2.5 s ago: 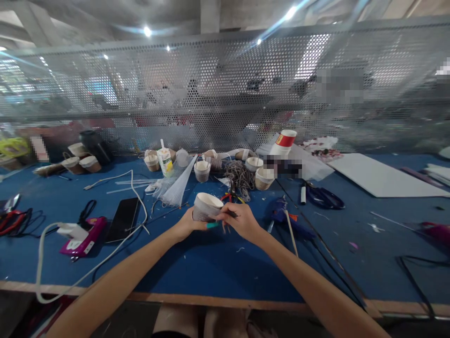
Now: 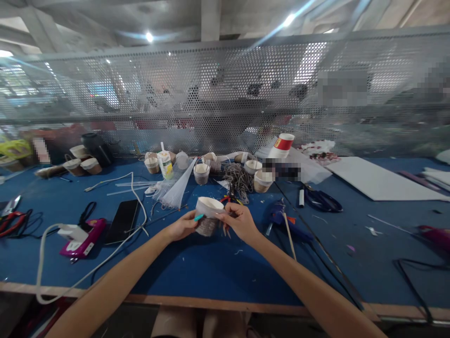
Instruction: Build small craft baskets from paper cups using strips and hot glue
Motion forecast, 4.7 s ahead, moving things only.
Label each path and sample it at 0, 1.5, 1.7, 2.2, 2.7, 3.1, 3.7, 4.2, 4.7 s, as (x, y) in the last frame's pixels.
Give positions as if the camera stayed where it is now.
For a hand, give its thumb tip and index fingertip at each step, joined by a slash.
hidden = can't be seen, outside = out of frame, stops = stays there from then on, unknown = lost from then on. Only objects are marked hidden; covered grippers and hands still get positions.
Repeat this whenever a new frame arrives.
paper cup wrapped in burlap and white mesh: (208, 215) (203, 210) (203, 211) (203, 212) (207, 220) (206, 222) stops
left hand: (220, 220)/(231, 214) (227, 214)/(224, 202) (228, 216)/(225, 203) (228, 214)/(226, 203) (225, 222)/(231, 200) (228, 226)/(232, 200) (230, 225)/(233, 204) stops
right hand: (239, 213)/(251, 217) (234, 211)/(242, 214) (234, 213)/(239, 216) (237, 211)/(241, 219) (237, 215)/(242, 222) (235, 216)/(241, 224) (234, 217)/(239, 225) (240, 211)/(245, 220) (240, 209)/(247, 221)

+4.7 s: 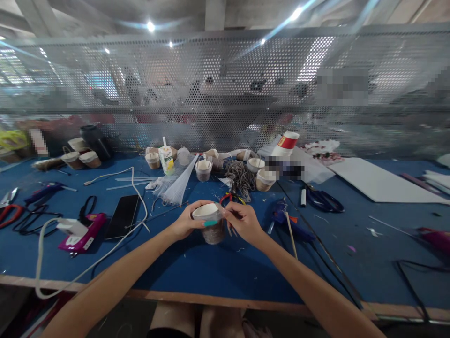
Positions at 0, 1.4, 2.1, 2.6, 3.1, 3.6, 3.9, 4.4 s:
paper cup wrapped in burlap and white mesh: (210, 223) (209, 222) (209, 221) (208, 220) (207, 221) (206, 216) (202, 209) (202, 209)
wooden stick: (292, 236) (292, 236) (292, 236) (292, 236) (292, 236) (292, 236) (292, 236) (279, 227)
left hand: (231, 223)/(235, 203) (231, 232)/(237, 201) (234, 225)/(234, 204) (234, 225)/(235, 200) (231, 223)/(234, 202) (229, 216)/(230, 198) (224, 205)/(224, 192) (224, 204)/(224, 191)
right hand: (244, 207)/(250, 219) (233, 218)/(243, 228) (238, 210)/(246, 223) (239, 211)/(246, 223) (238, 212)/(247, 224) (246, 199)/(246, 202) (263, 200)/(268, 200) (304, 231)/(300, 232)

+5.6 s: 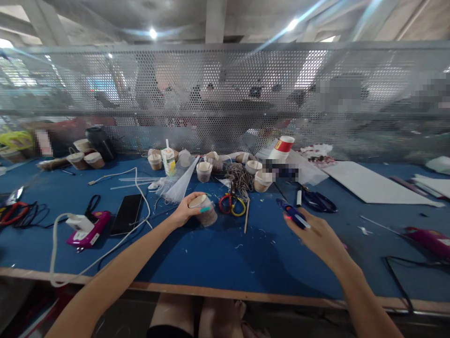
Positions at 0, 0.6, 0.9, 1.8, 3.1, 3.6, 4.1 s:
paper cup wrapped in burlap and white mesh: (205, 210) (204, 219) (205, 222) (204, 222) (204, 229) stops
blue hot glue gun: (295, 217) (251, 202) (251, 206) (248, 210) (246, 211) (244, 213) hidden
left hand: (226, 208)/(227, 194) (221, 210)/(232, 196) (221, 214)/(235, 198) (220, 215)/(233, 198) (219, 220)/(237, 204) stops
right hand: (307, 215)/(310, 215) (260, 216)/(265, 214) (257, 219)/(257, 215) (263, 224)/(266, 225) (255, 225)/(260, 229) (255, 228)/(258, 229) unknown

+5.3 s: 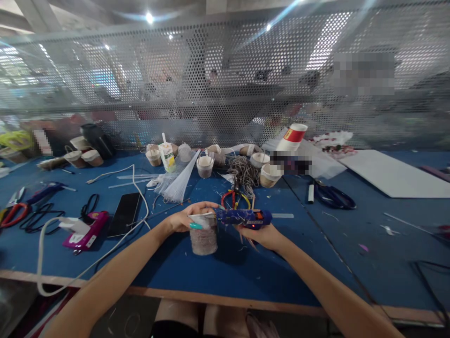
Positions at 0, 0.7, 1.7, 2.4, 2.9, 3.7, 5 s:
paper cup wrapped in burlap and white mesh: (203, 234) (203, 233) (203, 235) (204, 236) (203, 236) (200, 236) (207, 208)
blue hot glue gun: (245, 219) (246, 219) (245, 222) (241, 225) (243, 222) (244, 222) (276, 213)
left hand: (218, 224)/(239, 205) (217, 225)/(239, 204) (216, 226)/(239, 206) (217, 227)/(240, 207) (215, 227)/(239, 207) (214, 226)/(238, 207) (228, 204)/(225, 190)
right hand: (257, 226)/(262, 227) (259, 226)/(265, 230) (258, 231)/(261, 230) (254, 233)/(259, 231) (257, 231)/(260, 230) (260, 233)/(262, 231) (291, 211)/(306, 221)

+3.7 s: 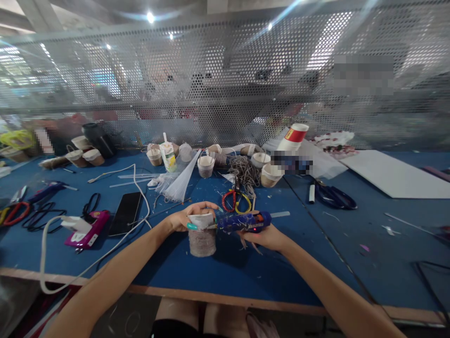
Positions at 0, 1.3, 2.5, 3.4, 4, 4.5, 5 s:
paper cup wrapped in burlap and white mesh: (202, 235) (208, 207) (211, 211) (208, 209) stops
blue hot glue gun: (245, 222) (276, 213) stops
left hand: (215, 226)/(240, 206) (229, 204)/(226, 189) (231, 207)/(229, 191) stops
right hand: (261, 233)/(263, 231) (292, 211)/(307, 220) (240, 202)/(245, 216) (238, 207)/(246, 214) (238, 207)/(243, 216) (241, 204)/(244, 210) (243, 201)/(242, 207)

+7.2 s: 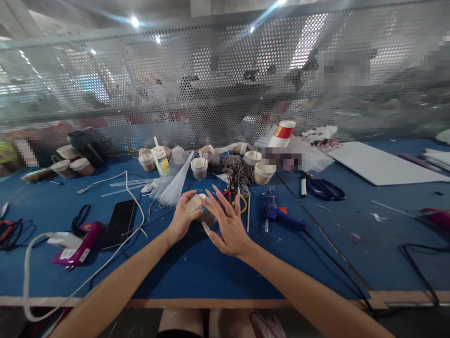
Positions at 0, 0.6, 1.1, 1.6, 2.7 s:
left hand: (226, 209)/(218, 191) (225, 206)/(217, 189) (223, 203)/(215, 186) (222, 203)/(217, 187) (215, 198)/(216, 189)
right hand: (229, 226)/(229, 195) (238, 218)/(239, 189) (241, 210)/(253, 182) (245, 217)/(247, 186) (233, 223)/(228, 196)

